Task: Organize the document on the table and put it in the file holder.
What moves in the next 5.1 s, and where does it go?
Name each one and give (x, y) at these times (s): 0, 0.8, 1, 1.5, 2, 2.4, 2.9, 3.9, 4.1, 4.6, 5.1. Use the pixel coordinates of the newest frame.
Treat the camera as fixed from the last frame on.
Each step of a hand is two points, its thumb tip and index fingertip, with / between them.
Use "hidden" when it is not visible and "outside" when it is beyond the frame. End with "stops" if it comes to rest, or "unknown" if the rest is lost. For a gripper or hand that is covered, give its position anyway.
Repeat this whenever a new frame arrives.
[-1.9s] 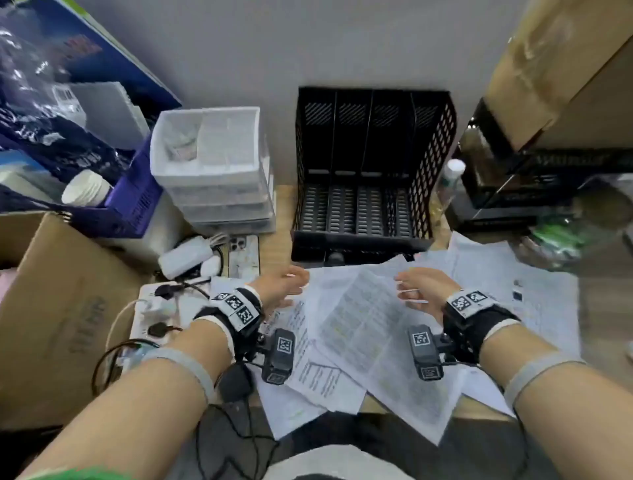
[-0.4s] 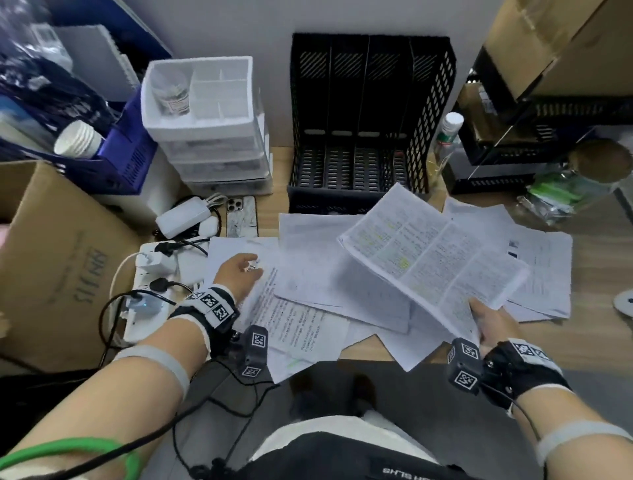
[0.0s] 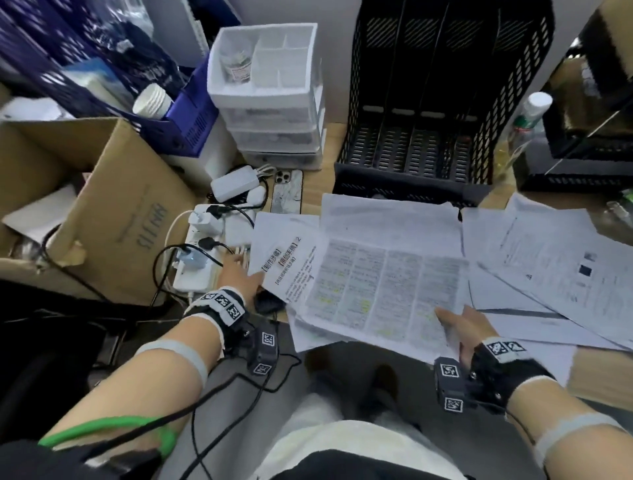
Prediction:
stack of papers with yellow highlights: (384, 295) (438, 267) (420, 268) (348, 281) (348, 274) (358, 262) (356, 160) (307, 205) (319, 216) (297, 267) (301, 270)
printed sheets with bold heading: (289, 265) (312, 298) (317, 297) (301, 287) stops
left hand: (262, 276)/(244, 262) (282, 242)/(273, 216) (285, 258)/(276, 236) (273, 276)/(259, 284) (302, 344)/(286, 331) (292, 293)/(294, 291) (150, 130)/(168, 134) (199, 200)/(210, 207) (201, 233)/(200, 241) (202, 289)/(197, 295) (195, 311)/(206, 305)
right hand: (427, 304)/(429, 306) (460, 319)/(453, 325) (445, 317)/(448, 321) (376, 315)/(378, 307) (379, 308)/(378, 301) (396, 292)/(396, 286) (401, 215)/(402, 208) (375, 225)/(383, 218) (377, 237)/(386, 232) (343, 283)/(344, 283) (334, 275)/(339, 273)

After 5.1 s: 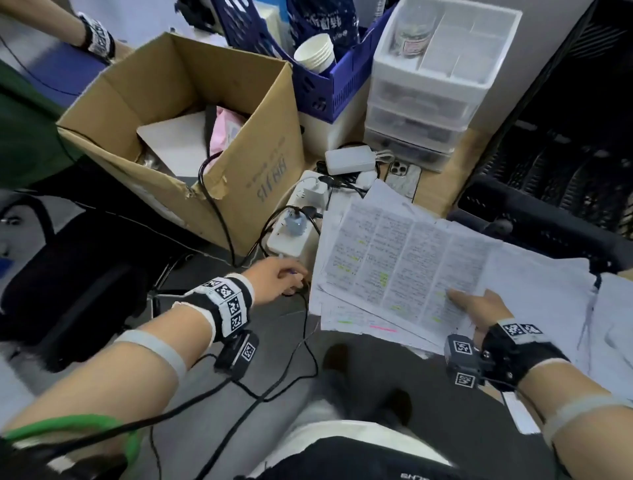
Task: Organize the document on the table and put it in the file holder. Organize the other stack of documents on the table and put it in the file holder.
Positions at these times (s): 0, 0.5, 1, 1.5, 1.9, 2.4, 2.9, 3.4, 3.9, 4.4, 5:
stack of papers with yellow highlights: (404, 272) (562, 223) outside outside outside outside (621, 73) (620, 42) (540, 113) (554, 124) (554, 124)
stack of table forms with a dark stripe: (544, 292) (544, 292) (544, 292) (544, 292) (544, 292) (544, 292) (544, 292) (544, 292) (544, 292) (535, 281) (583, 323)
left hand: (297, 278)/(305, 275) (436, 211)/(404, 229) outside outside (624, 239)/(611, 226) (503, 161)/(543, 141) (512, 180)/(525, 131) (543, 142)/(536, 121) (515, 150)/(499, 181) (462, 259)/(440, 216) (551, 302)/(544, 291)
right hand: (443, 291)/(445, 290) (602, 246)/(607, 232) outside outside outside outside outside outside (589, 105)/(571, 107) (573, 375)/(579, 384) (626, 398)/(625, 377)

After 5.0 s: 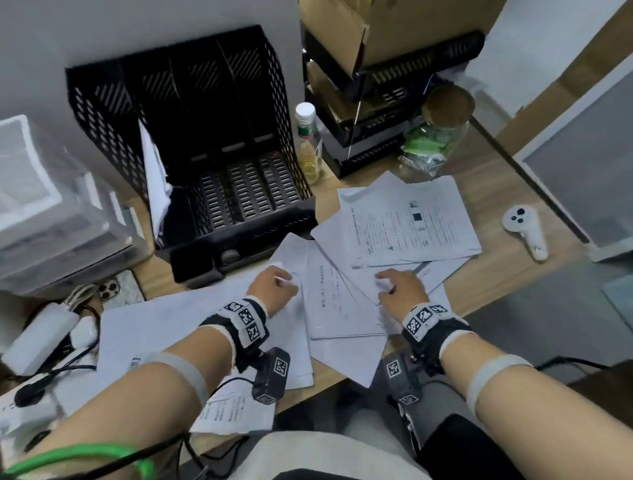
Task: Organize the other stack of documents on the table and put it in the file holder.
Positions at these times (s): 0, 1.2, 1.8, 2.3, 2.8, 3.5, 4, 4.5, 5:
stack of plain text pages: (338, 297) (304, 260) (265, 255) (372, 207) (318, 277) (343, 272) (333, 278) (322, 300) (324, 284)
stack of table forms with a dark stripe: (277, 341) (342, 317) (293, 334) (290, 282) (257, 279) (257, 300) (361, 288) stops
instruction sheets with small black pictures: (410, 223) (417, 234) (420, 242) stops
left hand: (296, 286)/(289, 280) (252, 279)/(259, 266) (191, 279)/(193, 284) (226, 274)/(229, 279) (246, 289)/(253, 275) (229, 302)/(232, 292) (291, 298)/(294, 297) (285, 260)/(296, 262) (288, 278)/(291, 267)
right hand: (382, 294)/(374, 278) (410, 270)/(422, 247) (335, 246)/(337, 254) (440, 210)/(429, 208) (309, 343)/(296, 329) (330, 337)/(324, 321) (306, 343)/(305, 322) (341, 278)/(346, 259) (366, 264)/(356, 259)

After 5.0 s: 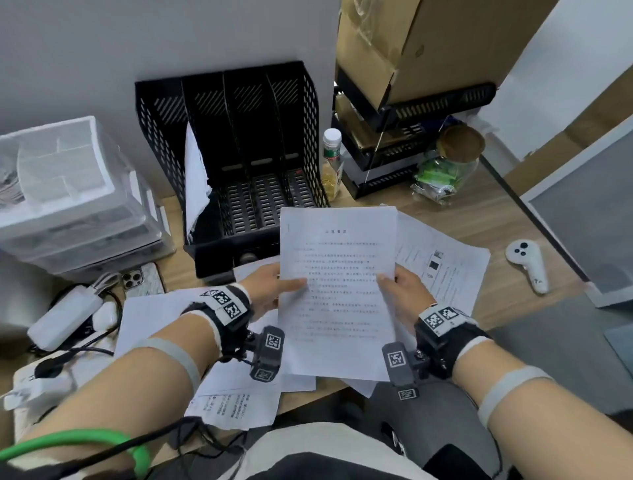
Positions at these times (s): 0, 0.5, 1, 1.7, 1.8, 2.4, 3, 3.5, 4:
stack of plain text pages: (336, 292) (313, 305) (301, 307) (303, 302) (299, 305) (311, 303) (320, 304) (343, 306) (296, 305)
instruction sheets with small black pictures: (437, 262) (437, 262) (429, 219) (428, 240) stops
left hand: (304, 282)/(307, 273) (285, 292)/(281, 289) (269, 299)/(268, 297) (276, 298)/(274, 297) (271, 301)/(269, 299) (276, 295)/(278, 293) (288, 294)/(290, 292) (327, 288)/(328, 294) (260, 309)/(261, 301)
right hand: (378, 276)/(368, 271) (428, 336)/(436, 333) (442, 275)/(430, 271) (405, 318)/(392, 310) (403, 328)/(387, 324) (470, 320)/(466, 309) (448, 343)/(444, 331) (361, 361)/(358, 358) (376, 365)/(381, 369)

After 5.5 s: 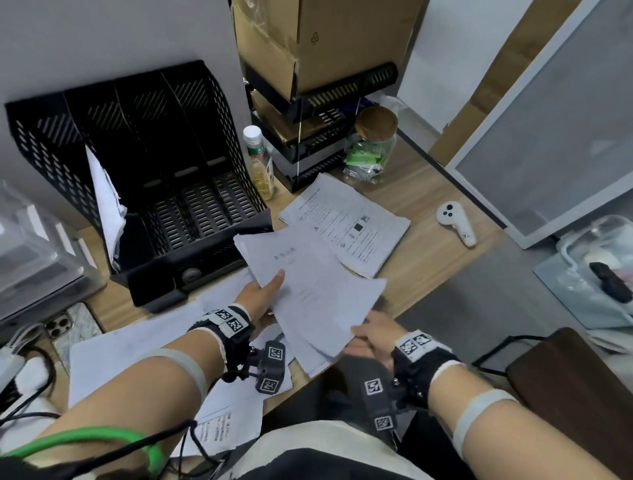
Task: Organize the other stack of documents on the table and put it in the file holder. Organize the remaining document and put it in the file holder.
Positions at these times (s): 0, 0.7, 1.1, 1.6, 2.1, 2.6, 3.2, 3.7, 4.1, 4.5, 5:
stack of plain text pages: (312, 289) (304, 242) (280, 254) (230, 169) (143, 138) (126, 131) (151, 194) stops
stack of table forms with a dark stripe: (223, 297) (223, 297) (223, 297) (223, 297) (223, 297) (223, 297) (223, 297) (288, 316) (249, 310) (208, 349) (202, 341)
left hand: (286, 273)/(288, 278) (269, 254)/(263, 237) (247, 246)/(249, 258) (222, 231)/(222, 181) (198, 247)/(135, 202) (169, 224)/(140, 201) (182, 290)/(187, 303) (253, 357)/(247, 348) (194, 344)/(201, 330) (139, 391)/(137, 381) (143, 375)/(121, 389)
right hand: (351, 331)/(345, 318) (336, 241)/(334, 229) (322, 260)/(338, 240) (220, 186)/(217, 174) (167, 147)/(139, 127) (135, 142)/(117, 121) (236, 237)/(220, 229) (328, 363)/(294, 310) (317, 327)/(284, 300) (269, 351)/(282, 337) (289, 335)/(281, 323)

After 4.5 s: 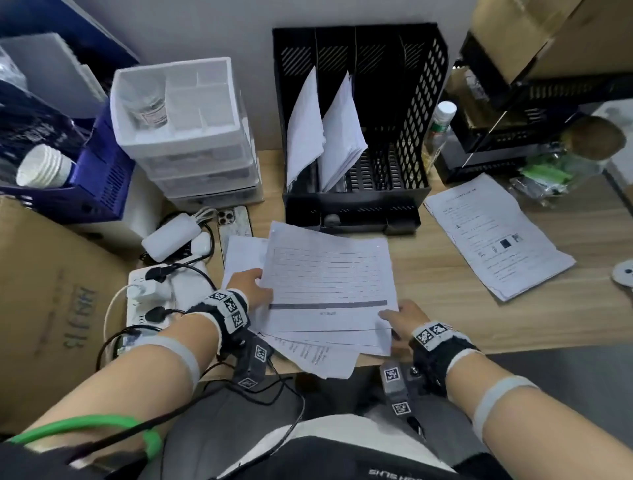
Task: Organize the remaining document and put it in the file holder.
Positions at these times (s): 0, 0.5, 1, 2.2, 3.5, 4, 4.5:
stack of table forms with a dark stripe: (328, 287) (330, 279) (364, 262) (415, 60) (376, 130) stops
printed sheets with bold heading: (315, 356) (315, 356) (315, 356) (315, 356) (322, 286) (450, 266) (512, 246)
instruction sheets with small black pictures: (497, 236) (497, 236) (497, 236) (497, 236) (497, 236) (497, 236) (515, 228)
left hand: (272, 292)/(270, 284) (277, 281)/(255, 285) (322, 249)/(308, 225) (441, 169)/(400, 116) (266, 276)/(239, 259) (371, 256)/(373, 252) (441, 217)/(442, 219)
right hand: (378, 316)/(388, 311) (408, 311)/(401, 297) (421, 300)/(429, 261) (434, 80)/(431, 91) (366, 276)/(367, 278) (494, 255)/(495, 272) (548, 264)/(578, 261)

